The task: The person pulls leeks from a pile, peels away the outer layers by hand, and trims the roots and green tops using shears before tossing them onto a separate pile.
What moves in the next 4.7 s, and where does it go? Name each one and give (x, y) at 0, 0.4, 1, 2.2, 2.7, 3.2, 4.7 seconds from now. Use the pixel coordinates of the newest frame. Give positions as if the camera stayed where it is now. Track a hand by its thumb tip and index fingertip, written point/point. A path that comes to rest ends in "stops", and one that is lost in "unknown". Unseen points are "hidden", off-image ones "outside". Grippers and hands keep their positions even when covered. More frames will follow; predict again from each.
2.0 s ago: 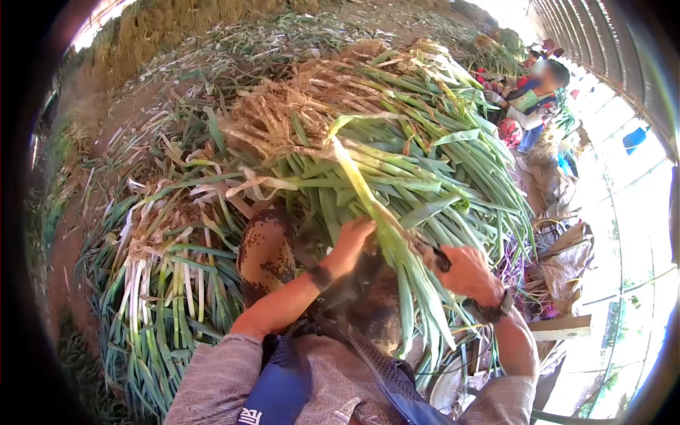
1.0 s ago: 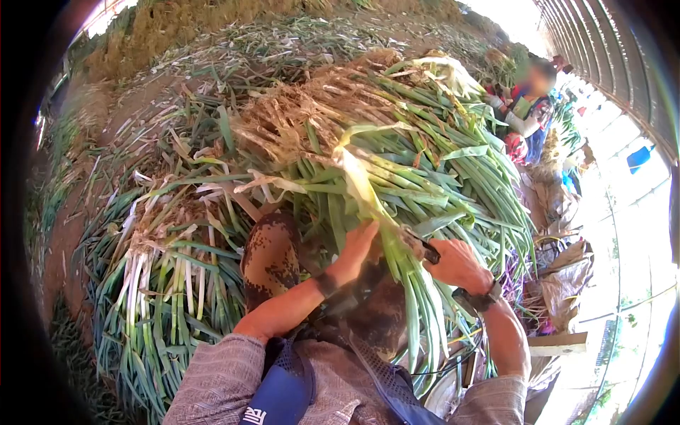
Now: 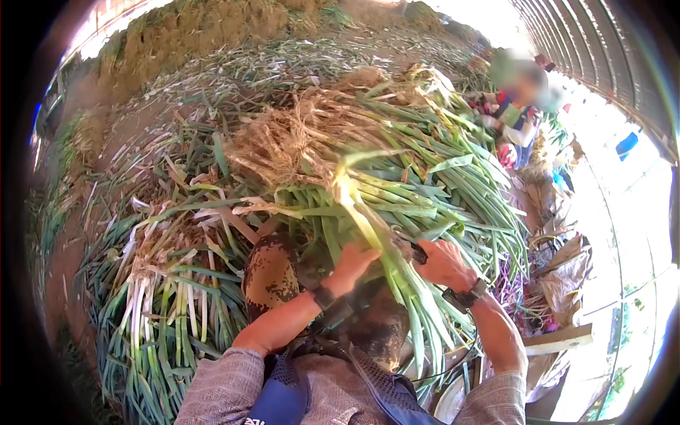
metal shears with black handle: (408, 249) (407, 257) (393, 251) (394, 253) (364, 262) (384, 262) (413, 265)
single leek: (389, 253) (387, 261) (390, 278) (380, 278) (371, 253) (374, 252) (346, 266)
left hand: (378, 247)/(381, 244) (381, 255)/(383, 253) (399, 281)/(397, 281) (338, 211)/(349, 210) (341, 203)/(346, 205) (335, 185)/(324, 197) (321, 199)/(325, 205)
right hand: (416, 254)/(424, 250) (415, 262)/(420, 258) (403, 258)/(408, 252) (402, 263)/(407, 255) (375, 274)/(380, 256) (388, 275)/(396, 269) (423, 277)/(436, 272)

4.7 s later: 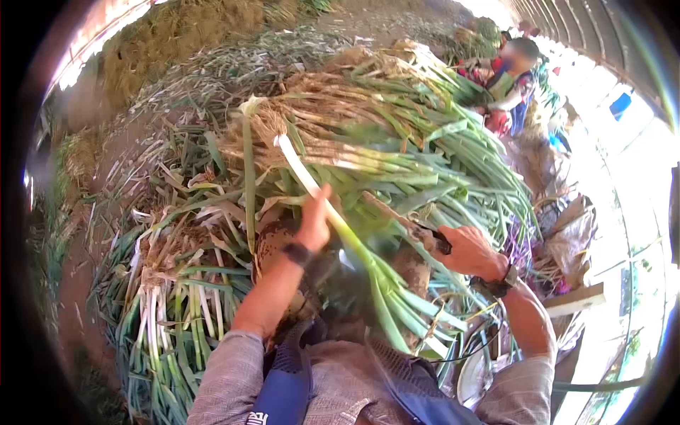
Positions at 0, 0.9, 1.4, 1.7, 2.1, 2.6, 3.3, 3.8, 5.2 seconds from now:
metal shears with black handle: (422, 233) (422, 240) (442, 184) (444, 179) (450, 171) (484, 180) (443, 197) (382, 175) (421, 174)
single leek: (354, 242) (54, 217) hidden hidden hidden hidden hidden hidden hidden
small bunch of leeks: (385, 165) (385, 165) (385, 165) (382, 162) (386, 151) (402, 158) (371, 163) (337, 167) (337, 167)
right hand: (433, 243)/(446, 237) (431, 256)/(439, 249) (456, 204)/(464, 192) (470, 184)/(472, 180) (473, 182)/(476, 179) (499, 201)/(504, 194) (456, 202)/(461, 197) (401, 174)/(407, 170) (434, 174)/(442, 171)

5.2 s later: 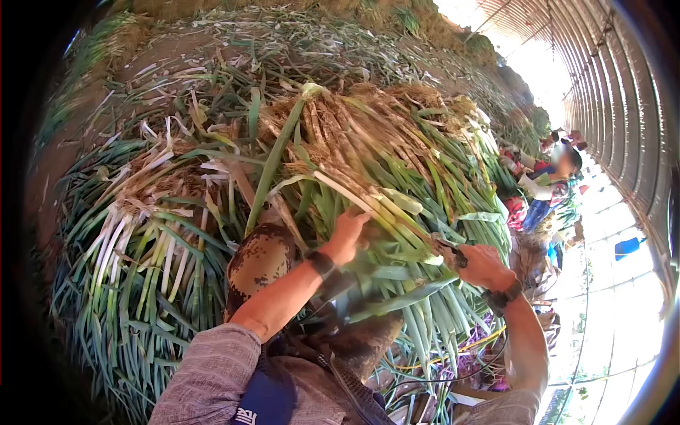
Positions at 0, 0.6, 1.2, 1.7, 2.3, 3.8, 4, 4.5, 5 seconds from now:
metal shears with black handle: (445, 251) (388, 200) (465, 270) (471, 286) (461, 277) (412, 210) (394, 189) (458, 247) (431, 249)
small bunch of leeks: (388, 218) (378, 213) (396, 219) (406, 220) (393, 211) (378, 199) (375, 198) (380, 211) (375, 222)
left hand: (369, 209)/(371, 206) (369, 211)/(371, 208) (375, 197)/(375, 199) (377, 180)/(385, 183) (353, 158)/(363, 157) (345, 159)/(362, 160) (347, 166)/(359, 164) (349, 181)/(353, 183) (345, 196)/(349, 201)
right hand: (458, 257)/(464, 257) (404, 208)/(409, 205) (482, 283)/(486, 280) (487, 299)/(490, 293) (475, 288)/(476, 278) (425, 219)/(427, 215) (410, 200)/(413, 196) (469, 257)/(473, 253) (443, 255)/(445, 251)

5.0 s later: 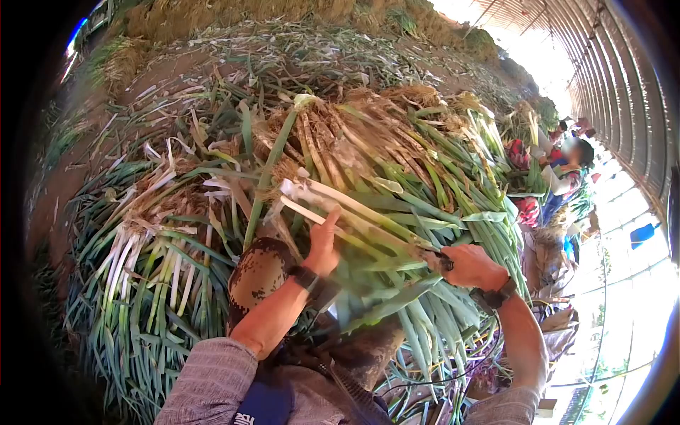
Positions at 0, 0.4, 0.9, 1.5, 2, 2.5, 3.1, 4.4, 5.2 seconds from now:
metal shears with black handle: (429, 257) (427, 267) (388, 231) (369, 213) (427, 229) (393, 233) (504, 294) (478, 300) (422, 227)
small bunch of leeks: (370, 232) (369, 238) (362, 232) (362, 232) (379, 225) (372, 227) (410, 204) (422, 240) (356, 205)
left hand: (338, 207)/(342, 211) (334, 216)/(342, 216) (338, 219)/(346, 217) (332, 212)/(342, 205) (332, 179)/(345, 174) (356, 193)/(365, 185) (366, 92)/(377, 88) (298, 95)/(384, 121) (222, 94)/(355, 80)
right hand: (442, 263)/(445, 258) (449, 278)/(449, 271) (407, 237)/(409, 233) (386, 222)/(389, 215) (436, 238)/(439, 233) (417, 250)/(424, 237) (507, 311)/(516, 318) (486, 313)/(494, 314) (439, 248)/(456, 229)

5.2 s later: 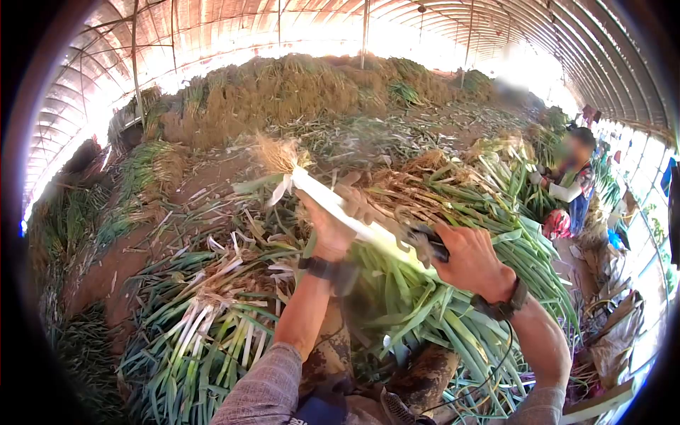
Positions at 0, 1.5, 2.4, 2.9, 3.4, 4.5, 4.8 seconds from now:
metal shears with black handle: (419, 241) (462, 336) (466, 301) (464, 293) (451, 315) (446, 346) (436, 332)
small bunch of leeks: (377, 239) (148, 188) hidden hidden hidden hidden hidden
single leek: hidden hidden hidden hidden (388, 271) (401, 299) (398, 302)
left hand: (292, 189)/(359, 170) (144, 100)/(126, 102) (387, 266)/(371, 263) (438, 301)/(433, 310) (389, 293)/(392, 292) (393, 286)/(403, 292) (393, 293)/(397, 298)
right hand: (434, 252)/(441, 236) (472, 350)/(479, 343) (473, 314)/(483, 313) (469, 304)/(477, 301) (458, 322)/(467, 319) (452, 348)/(462, 344) (437, 340)/(447, 337)

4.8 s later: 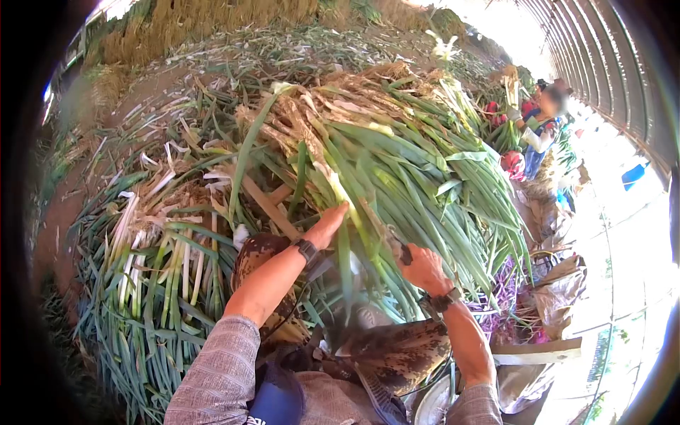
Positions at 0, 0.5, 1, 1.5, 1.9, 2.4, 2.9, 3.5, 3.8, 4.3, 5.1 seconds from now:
metal shears with black handle: (395, 245) (371, 232) (373, 224) (363, 221) (362, 212) (353, 217) (357, 220) (382, 238) (381, 222) (377, 231) (380, 264)
single leek: (350, 210) (335, 201) (338, 206) (340, 197) (333, 194) (321, 199) (312, 211) (67, 157) hidden hidden hidden
leeks with muddy stems: hidden hidden hidden hidden hidden hidden hidden hidden (327, 165) (331, 165) (339, 225)
left hand: (345, 199)/(348, 206) (336, 201)/(324, 202) (337, 175)/(330, 180) (337, 175)/(344, 165) (324, 165)/(341, 169) (298, 146)/(338, 178) (278, 146)/(313, 171) unknown
right hand: (397, 255)/(406, 253) (379, 243)/(385, 236) (379, 232)/(385, 229) (371, 228)/(377, 219) (367, 217)/(376, 213) (361, 227)/(367, 219) (365, 234)/(369, 223) (386, 255)/(394, 251) (382, 237)/(388, 235) (379, 241)/(384, 238) (386, 271)/(395, 270)

